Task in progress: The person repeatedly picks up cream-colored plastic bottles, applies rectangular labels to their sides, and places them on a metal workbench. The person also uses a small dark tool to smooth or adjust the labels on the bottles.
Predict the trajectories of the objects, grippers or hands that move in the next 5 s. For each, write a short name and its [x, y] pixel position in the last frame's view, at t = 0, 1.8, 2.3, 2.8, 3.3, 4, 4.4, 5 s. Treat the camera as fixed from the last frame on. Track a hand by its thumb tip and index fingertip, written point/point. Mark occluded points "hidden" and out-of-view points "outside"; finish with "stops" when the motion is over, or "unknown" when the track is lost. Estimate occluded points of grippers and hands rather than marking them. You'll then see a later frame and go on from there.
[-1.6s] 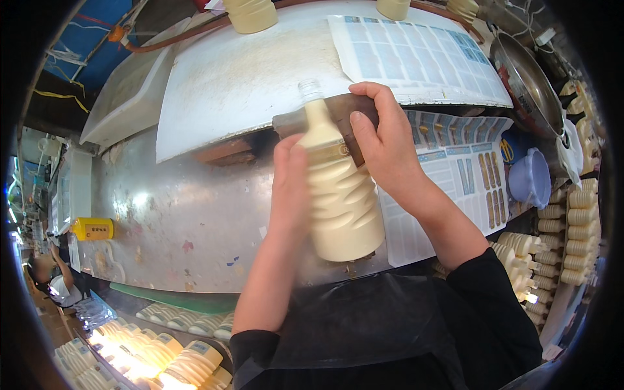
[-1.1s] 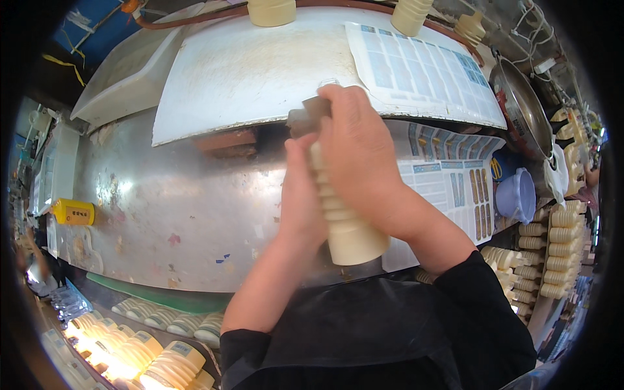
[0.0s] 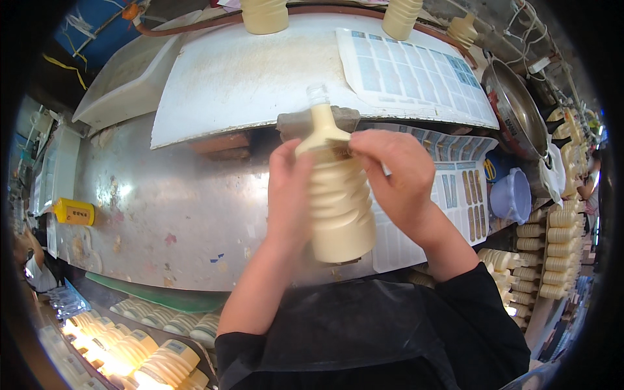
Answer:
cream ribbed bottle: [337, 192] [329, 190] [328, 194] [325, 190] [326, 183] [321, 190] stops
flat brown scraper: hidden [345, 118] [318, 106] [316, 110] [371, 111] [421, 222] [434, 188] hidden
wide blue label with gold emblem: hidden hidden hidden hidden hidden [425, 148] [425, 148] [414, 141]
left hand: [295, 150]/[303, 142] [316, 201]/[287, 155] [352, 206]/[295, 165] [340, 205]/[289, 157] [335, 207]/[280, 158] [328, 223]/[277, 175] [329, 231]/[279, 183] [328, 230]/[281, 184]
right hand: [363, 158]/[357, 143] [354, 118]/[356, 93] [326, 117]/[324, 98] [328, 124]/[326, 101] [376, 120]/[383, 94] [419, 192]/[416, 181] [433, 158]/[433, 144] [417, 138]/[415, 137]

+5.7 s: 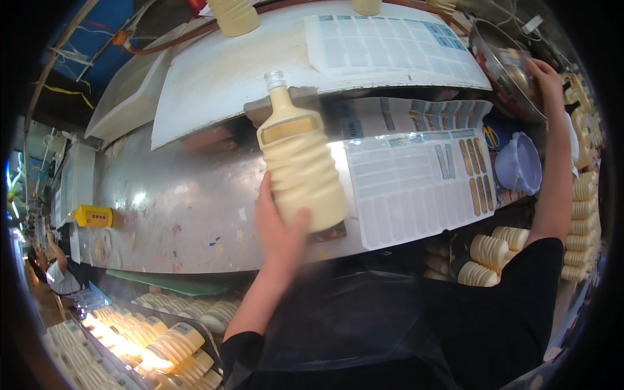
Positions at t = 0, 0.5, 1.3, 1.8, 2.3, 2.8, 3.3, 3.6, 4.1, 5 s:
flat brown scraper: hidden hidden [366, 251] [369, 234] [358, 243] [359, 243] [366, 240] [362, 243] [361, 243] [373, 231]
wide blue label with gold emblem: [515, 60] [485, 88] [314, 218] [316, 212] [311, 211] [310, 212] [312, 212] [312, 211] [312, 211] [318, 211]
left hand: [302, 212]/[266, 175] [305, 217]/[264, 178] [311, 225]/[273, 184] [294, 207]/[274, 185] [288, 209]/[272, 187] [288, 210]/[274, 188] [281, 212]/[272, 186] [290, 213]/[274, 185] [293, 214]/[275, 185] [315, 215]/[286, 189]
right hand: [526, 60]/[523, 61] [527, 63]/[530, 64] [343, 209]/[343, 214] [350, 191]/[348, 186] [331, 203]/[334, 180] [330, 205]/[334, 180] [337, 197]/[334, 177] [332, 202]/[335, 177] [332, 201]/[336, 177] [357, 186]/[349, 174]

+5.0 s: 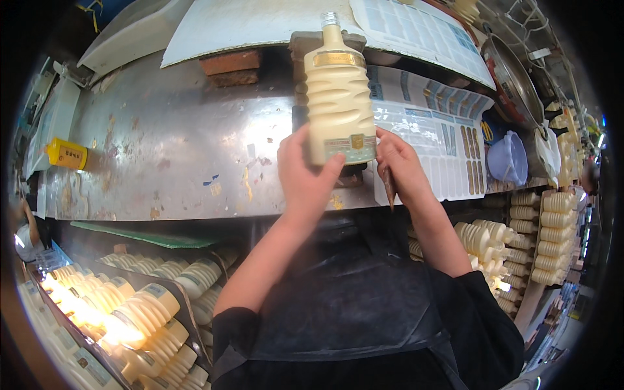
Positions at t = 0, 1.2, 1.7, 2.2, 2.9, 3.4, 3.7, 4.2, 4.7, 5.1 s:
cream ribbed bottle: [338, 100] [312, 98] [331, 103] [338, 100] [337, 98] [326, 101] [325, 98] [327, 100] [335, 89] [324, 102]
flat brown scraper: [388, 185] [380, 153] [355, 173] [359, 167] [364, 159] [374, 163] [341, 166] [368, 133] [326, 130] [365, 126]
wide blue label with gold emblem: [351, 147] [310, 149] [343, 149] [354, 146] [343, 150] [336, 152] [332, 152] [325, 152] [330, 152] [334, 153]
left hand: [339, 157]/[309, 127] [313, 162]/[283, 125] [329, 159]/[305, 120] [330, 154]/[318, 122] [338, 163]/[320, 122] [321, 150]/[292, 123] [308, 143]/[290, 123] [300, 141]/[298, 124] [296, 139]/[304, 125] [314, 143]/[289, 126]
right hand: [381, 137]/[369, 128] [388, 151]/[391, 131] [361, 198]/[357, 182] [346, 199]/[342, 182] [371, 156]/[377, 143] [384, 150]/[384, 145] [354, 162]/[354, 145] [379, 124]/[382, 110] [336, 110]/[338, 98] [373, 117]/[377, 103]

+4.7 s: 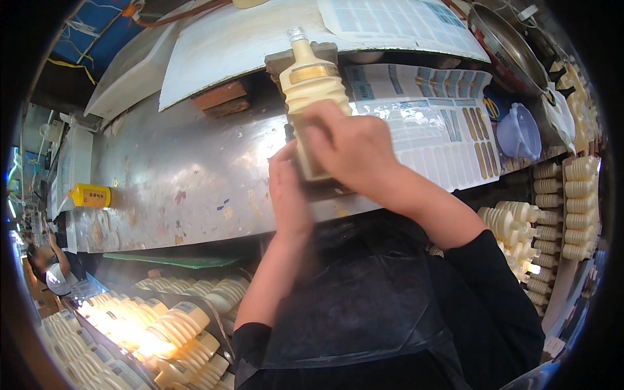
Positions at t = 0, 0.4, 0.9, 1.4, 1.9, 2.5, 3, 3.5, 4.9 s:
cream ribbed bottle: [317, 102] [313, 115] [309, 117] [310, 120] [308, 115] [329, 107] [312, 115] stops
flat brown scraper: [310, 146] [353, 133] [363, 127] [370, 165] [369, 142] [375, 125] [367, 142] [420, 149] hidden
narrow blue-grey label: hidden hidden [406, 98] [406, 98] [406, 98] [406, 98] [406, 98] [409, 106] [413, 168]
left hand: [287, 158]/[296, 143] [309, 158]/[285, 144] [289, 159]/[283, 143] [292, 159]/[283, 145] [318, 174]/[289, 144] [339, 151]/[315, 112] [323, 108]/[276, 85] [318, 121]/[267, 89] [328, 165]/[286, 116]
right hand: [317, 125]/[315, 114] [359, 122]/[360, 108] [373, 122]/[375, 108] [375, 153]/[376, 143] [378, 133]/[376, 122] [345, 94]/[338, 108] [334, 99]/[318, 113] [424, 117]/[419, 111] [421, 207]/[418, 191]

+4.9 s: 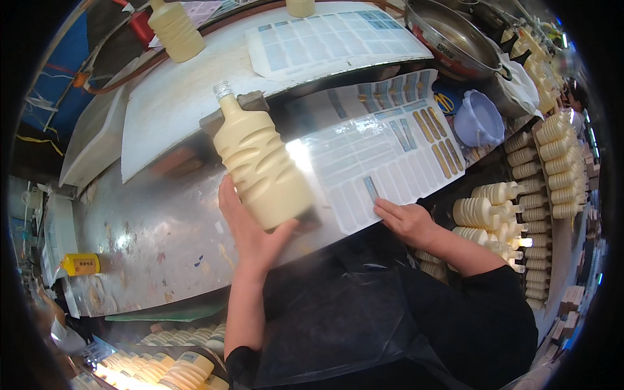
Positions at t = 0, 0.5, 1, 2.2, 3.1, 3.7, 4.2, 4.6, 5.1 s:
flat brown scraper: hidden [378, 176] hidden [307, 165] [303, 170] [312, 185] [308, 194] [315, 183] [314, 181]
narrow blue-grey label: [371, 188] [333, 151] [238, 135] [242, 132] [242, 131] [245, 127] [247, 122] [246, 131] [250, 134]
left hand: [282, 210]/[232, 174] [265, 181]/[225, 158] [222, 138]/[226, 136] [223, 143]/[224, 138] [221, 148]/[222, 139] [251, 171]/[213, 149] [248, 164]/[226, 144] [264, 162]/[224, 147] [261, 163]/[226, 145]
right hand: [388, 223]/[381, 209] [341, 148]/[336, 152] [285, 131]/[279, 129] [256, 131]/[264, 126] [261, 129]/[258, 126] [282, 136]/[270, 129] [287, 142]/[275, 126] [291, 139]/[275, 124] [290, 132]/[279, 119]

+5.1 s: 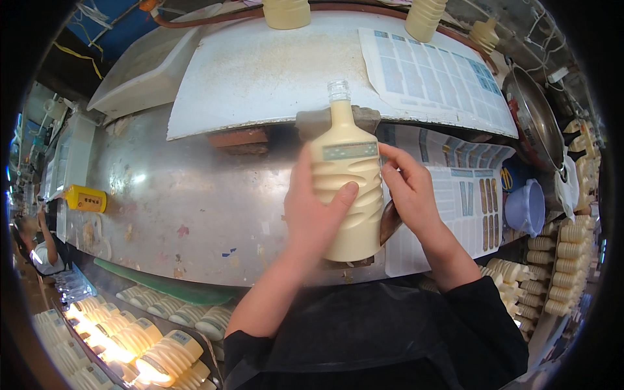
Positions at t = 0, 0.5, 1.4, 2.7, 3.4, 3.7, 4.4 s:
flat brown scraper: [389, 221] [390, 204] [392, 191] [337, 99] [350, 111] [372, 115] [343, 104]
narrow blue-grey label: [349, 151] [344, 151] [340, 150] [331, 152] [339, 151] [344, 150] [328, 149]
left hand: [347, 185]/[310, 145] [314, 150]/[309, 139] [303, 149]/[307, 139] [347, 171]/[311, 140] [346, 160]/[312, 138] [323, 145]/[317, 137] [303, 144]/[316, 135]
right hand: [385, 163]/[376, 142] [372, 140]/[357, 136] [385, 131]/[365, 136] [352, 109]/[348, 79] [361, 111]/[357, 85] [381, 115]/[380, 91] [354, 111]/[354, 86]

